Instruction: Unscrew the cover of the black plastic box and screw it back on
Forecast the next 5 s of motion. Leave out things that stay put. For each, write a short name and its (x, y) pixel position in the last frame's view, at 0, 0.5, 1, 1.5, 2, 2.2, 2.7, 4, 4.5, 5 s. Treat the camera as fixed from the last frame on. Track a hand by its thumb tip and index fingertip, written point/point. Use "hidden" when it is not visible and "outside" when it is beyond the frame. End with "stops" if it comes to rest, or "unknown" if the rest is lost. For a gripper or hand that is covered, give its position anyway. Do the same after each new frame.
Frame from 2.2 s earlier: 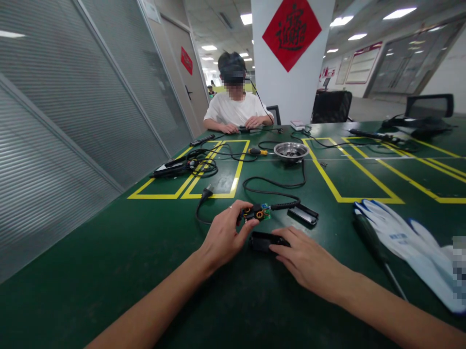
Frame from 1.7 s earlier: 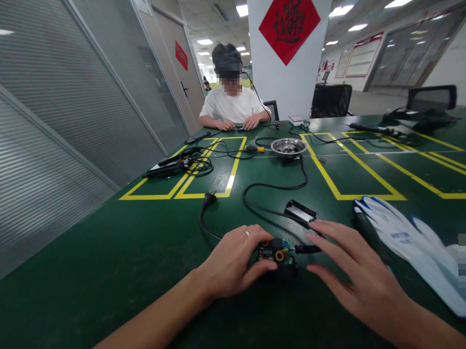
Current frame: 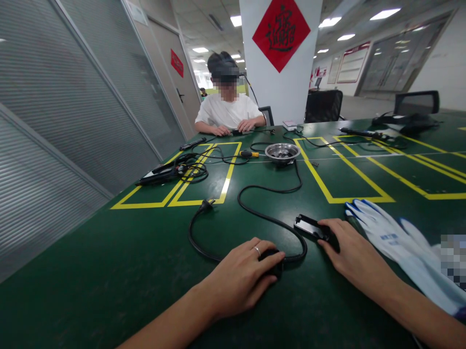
circuit board with black power cord: (272, 261) (272, 259) (267, 272) (273, 264) (273, 263) (273, 264) (268, 245) (266, 246) (266, 246) (276, 244)
black plastic box base: (271, 269) (271, 269) (265, 282) (272, 270) (273, 270) (273, 270) (268, 252) (266, 253) (266, 253) (276, 252)
black plastic box cover: (313, 230) (319, 234) (274, 269) (273, 260) (273, 259) (274, 260) (269, 242) (266, 243) (266, 243) (276, 241)
screwdriver with dark green handle: (367, 258) (367, 258) (367, 258) (367, 258) (373, 266) (374, 268) (388, 237) (379, 221) hidden hidden
left hand: (274, 280)/(289, 256) (272, 266)/(282, 245) (284, 285)/(281, 238) (281, 284)/(285, 247) (281, 285)/(284, 240) (279, 277)/(284, 239) (267, 262)/(273, 233) outside/(315, 329) unknown
right hand: (322, 240)/(318, 225) (324, 241)/(324, 221) (301, 296)/(299, 261) (320, 253)/(316, 239) (331, 235)/(335, 218) (343, 231)/(353, 230) (379, 187)/(372, 206) (423, 210)/(412, 218) unknown

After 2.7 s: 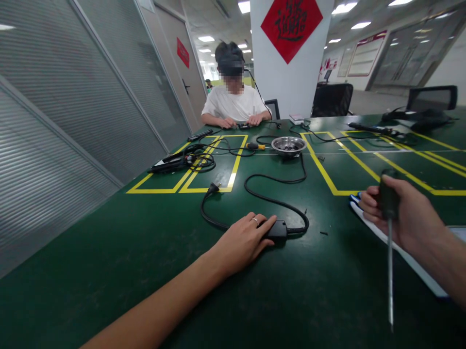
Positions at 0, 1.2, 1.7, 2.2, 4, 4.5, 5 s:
screwdriver with dark green handle: (390, 222) (383, 207) hidden hidden hidden hidden (363, 222)
small black screw: (323, 233) (323, 233) (323, 233) (323, 233) (323, 233) (298, 230) (270, 227)
left hand: (273, 243)/(279, 218) (297, 341)/(318, 289) unknown
right hand: (384, 176)/(376, 195) (425, 196)/(414, 203) unknown

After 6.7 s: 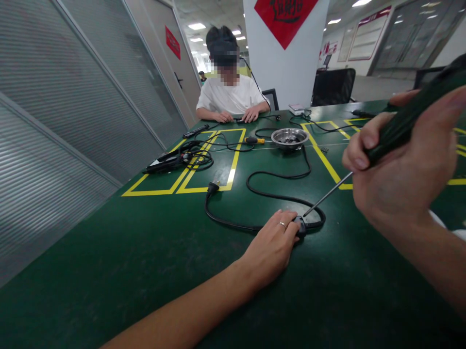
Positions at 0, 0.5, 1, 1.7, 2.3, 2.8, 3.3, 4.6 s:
black plastic box base: (297, 235) (297, 233) (295, 232) (298, 234) (297, 234) (297, 233) (288, 233) (286, 234)
black plastic box cover: (296, 224) (296, 222) (294, 221) (296, 224) (296, 224) (295, 223) (287, 223) (285, 224)
screwdriver with dark green handle: (370, 158) (353, 165) (322, 165) (332, 168) (340, 170) (338, 165) hidden (278, 187)
left hand: (297, 238)/(303, 227) (297, 236)/(303, 227) (296, 237)/(302, 226) (296, 237)/(303, 224) (297, 236)/(305, 224) (297, 237)/(304, 222) (283, 238)/(285, 219) (283, 242)/(282, 222)
right hand: outside/(393, 100) (418, 110)/(371, 119) (338, 138)/(341, 72) (333, 147)/(348, 73) (341, 155)/(377, 67) (333, 162)/(371, 62) unknown

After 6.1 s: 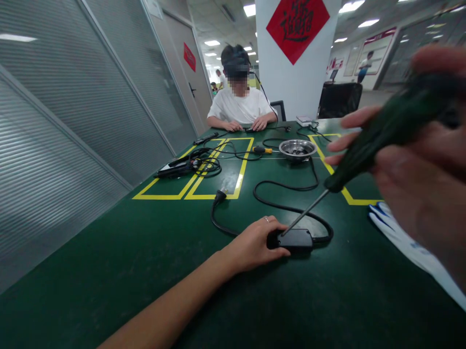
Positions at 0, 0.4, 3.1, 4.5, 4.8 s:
circuit board with black power cord: (294, 240) (297, 240) (274, 233) stops
black plastic box base: (295, 247) (301, 246) (276, 241) stops
black plastic box cover: (294, 238) (300, 236) (275, 230) stops
screwdriver with dark green handle: hidden hidden (441, 228) (355, 255) (355, 255)
left hand: (290, 256)/(291, 231) (299, 256)/(310, 236) (275, 244)/(278, 225) (275, 243)/(274, 226) (277, 240)/(272, 227)

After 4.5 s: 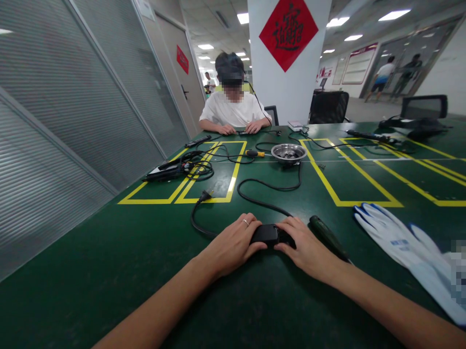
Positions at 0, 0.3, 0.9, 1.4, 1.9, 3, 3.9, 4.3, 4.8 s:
circuit board with black power cord: (265, 236) (265, 234) (265, 238) (266, 239) (263, 239) (256, 229) (246, 213) stops
black plastic box base: (266, 242) (267, 241) (265, 245) (266, 246) (263, 246) (257, 236) (254, 232) stops
black plastic box cover: (265, 233) (265, 231) (265, 235) (266, 235) (265, 236) (319, 235) (310, 216) (316, 223) (322, 226)
left hand: (266, 245)/(266, 228) (269, 242)/(264, 230) (266, 252)/(265, 229) (265, 254)/(264, 232) (260, 256)/(261, 234) (255, 238)/(257, 222) (248, 217)/(245, 206) stops
right hand: (277, 246)/(272, 228) (277, 245)/(272, 230) (275, 247)/(272, 232) (275, 250)/(274, 235) (277, 246)/(272, 230) (328, 222)/(310, 219) (303, 224)/(306, 212) (311, 223)/(318, 203) (340, 241)/(327, 217)

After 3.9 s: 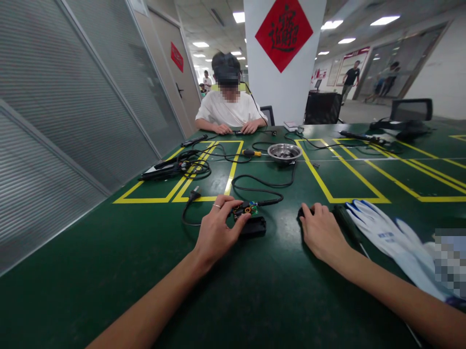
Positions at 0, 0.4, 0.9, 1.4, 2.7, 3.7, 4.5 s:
circuit board with black power cord: (245, 209) (245, 210) (245, 210) (246, 211) (280, 251) (276, 246) (276, 249)
black plastic box base: (252, 228) (252, 228) (252, 228) (252, 228) (281, 259) (277, 254) (277, 258)
black plastic box cover: (305, 212) (310, 218) (316, 222) (316, 225) (318, 219) (319, 223) (298, 237)
left hand: (246, 213)/(244, 203) (247, 214)/(244, 204) (248, 214)/(244, 204) (248, 215)/(244, 204) (281, 265)/(281, 240) (273, 259)/(286, 244) (297, 263)/(292, 229)
right hand: (299, 220)/(301, 209) (306, 219)/(312, 200) (332, 234)/(320, 213) (326, 241)/(319, 232) (308, 253)/(295, 241) (321, 233)/(319, 215) (308, 261)/(309, 233)

